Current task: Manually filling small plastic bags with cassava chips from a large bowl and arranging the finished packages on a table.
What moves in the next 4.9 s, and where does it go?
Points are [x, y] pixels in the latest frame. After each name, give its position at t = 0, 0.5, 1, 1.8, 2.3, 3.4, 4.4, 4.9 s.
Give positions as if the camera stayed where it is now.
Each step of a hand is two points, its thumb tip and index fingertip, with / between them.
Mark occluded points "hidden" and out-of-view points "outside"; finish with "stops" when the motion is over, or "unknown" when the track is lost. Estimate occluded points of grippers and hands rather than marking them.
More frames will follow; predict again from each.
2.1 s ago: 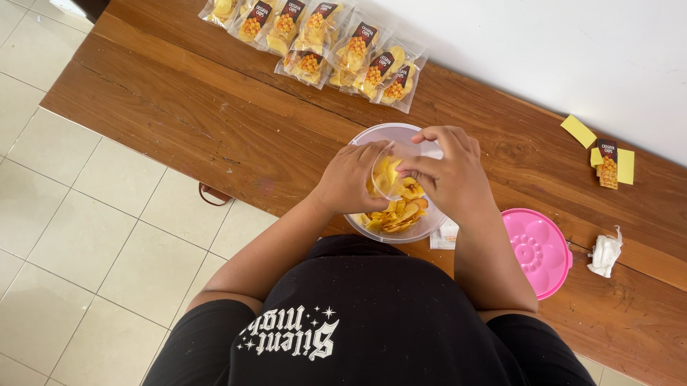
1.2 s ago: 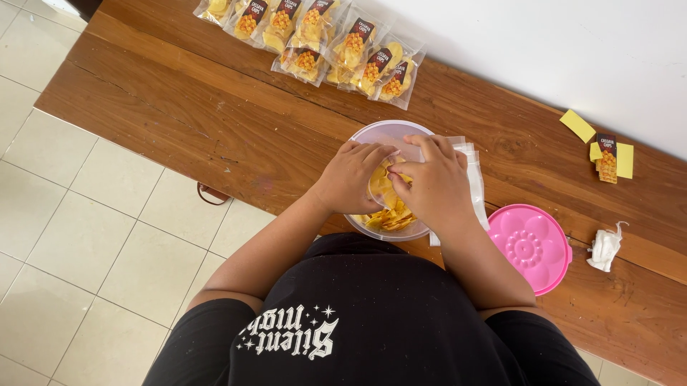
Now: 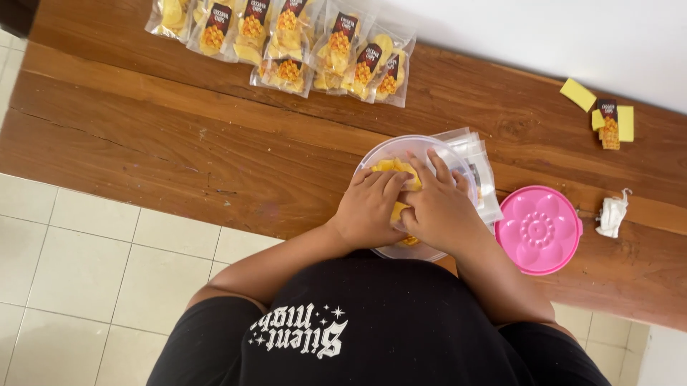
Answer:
clear zip bag with cassava chips label: [398, 204] [414, 200] [415, 201] [387, 203] [391, 187] [387, 187] stops
left hand: [408, 225]/[410, 177] [413, 215]/[417, 170] [413, 205]/[412, 166] [387, 216]/[383, 166] [389, 212]/[391, 157] [385, 209]/[384, 162] stops
right hand: [409, 214]/[398, 205] [446, 175]/[432, 176] [414, 199]/[415, 190] [385, 248]/[382, 207] [395, 221]/[407, 213] [399, 205]/[397, 194] [419, 182]/[421, 178] [395, 224]/[408, 199]

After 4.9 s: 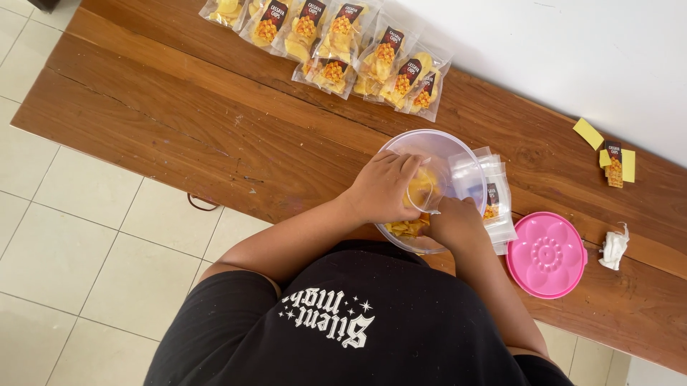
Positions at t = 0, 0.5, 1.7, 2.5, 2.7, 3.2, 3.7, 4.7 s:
clear zip bag with cassava chips label: [422, 191] [422, 189] [422, 190] [422, 191] [430, 199] [406, 209] [412, 207] [424, 202]
left hand: [415, 211]/[422, 164] [417, 210]/[424, 163] [417, 212]/[421, 165] [416, 213]/[420, 163] [425, 223]/[423, 170] [403, 228]/[405, 188] [412, 228]/[410, 183] [428, 228]/[432, 172]
right hand: [419, 231]/[432, 210] [423, 206]/[430, 203] [435, 202]/[433, 190] [478, 193]/[484, 188] [461, 198]/[465, 197] [403, 209]/[408, 208] [408, 203]/[415, 204] [424, 235]/[427, 223]

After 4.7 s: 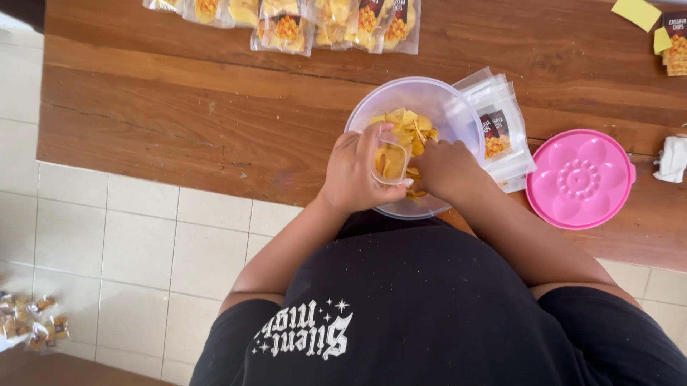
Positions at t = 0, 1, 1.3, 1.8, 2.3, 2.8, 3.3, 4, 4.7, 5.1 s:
yellow cassava chip: hidden hidden hidden [431, 133] [406, 152] hidden hidden hidden hidden hidden
right hand: [414, 188]/[419, 173] [416, 180]/[424, 175] [422, 176]/[424, 168] [428, 127]/[431, 128] [397, 158]/[405, 139] [375, 181]/[394, 161] [362, 205]/[390, 165] [413, 190]/[427, 178] [409, 196]/[420, 178] [433, 148]/[436, 146]

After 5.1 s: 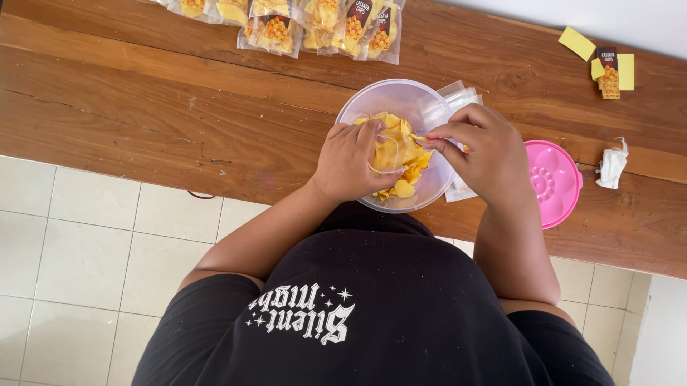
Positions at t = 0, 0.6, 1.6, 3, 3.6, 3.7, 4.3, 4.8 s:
right hand: [427, 142]/[429, 140] [396, 148]/[399, 152] [422, 147]/[422, 149] [396, 154]/[389, 162] [397, 148]/[375, 147] [423, 131]/[407, 135] [391, 185]/[404, 185] [416, 138]/[415, 130]

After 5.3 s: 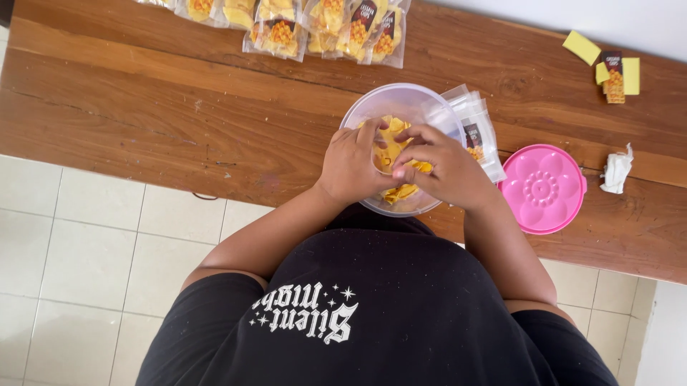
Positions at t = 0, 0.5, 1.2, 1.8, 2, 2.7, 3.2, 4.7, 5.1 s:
clear zip bag with cassava chips label: [390, 153] [400, 170] [407, 173] [414, 173] [412, 177] [419, 176] [421, 159] outside outside
left hand: [408, 175]/[384, 129] [413, 160]/[412, 143] [411, 152]/[411, 152] [414, 153]/[413, 153] [413, 158]/[413, 158] [415, 155]/[416, 151] [401, 132]/[404, 125] outside outside
right hand: [394, 170]/[395, 169] [420, 147]/[421, 148] [420, 160]/[430, 161] [434, 158]/[440, 160] [436, 162]/[438, 165] [445, 154]/[449, 160] [434, 160]/[437, 127] outside [186, 13]/outside

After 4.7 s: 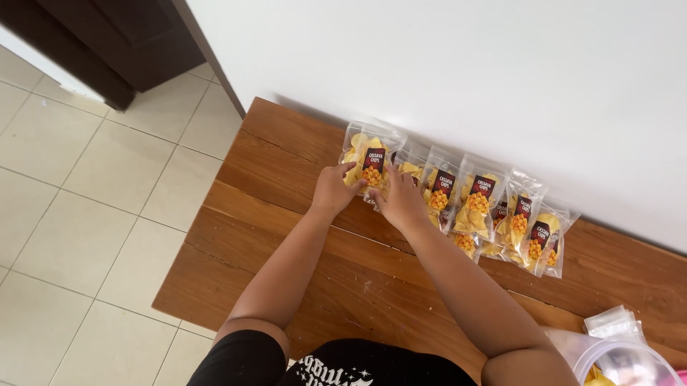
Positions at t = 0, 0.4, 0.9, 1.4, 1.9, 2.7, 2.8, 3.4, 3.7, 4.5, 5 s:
clear zip bag with cassava chips label: [374, 163] [375, 161] [374, 178] stops
clear zip bag with cassava chips label: [617, 330] [617, 330] [617, 330] [617, 330] [613, 351] outside outside outside outside outside outside
left hand: [363, 182]/[352, 163] [365, 183]/[360, 167] [530, 337]/[539, 321] outside outside outside outside outside outside outside outside
right hand: [372, 193]/[388, 169] [400, 227]/[404, 202] [563, 362]/[555, 325] outside outside/[677, 372] outside outside outside outside outside outside

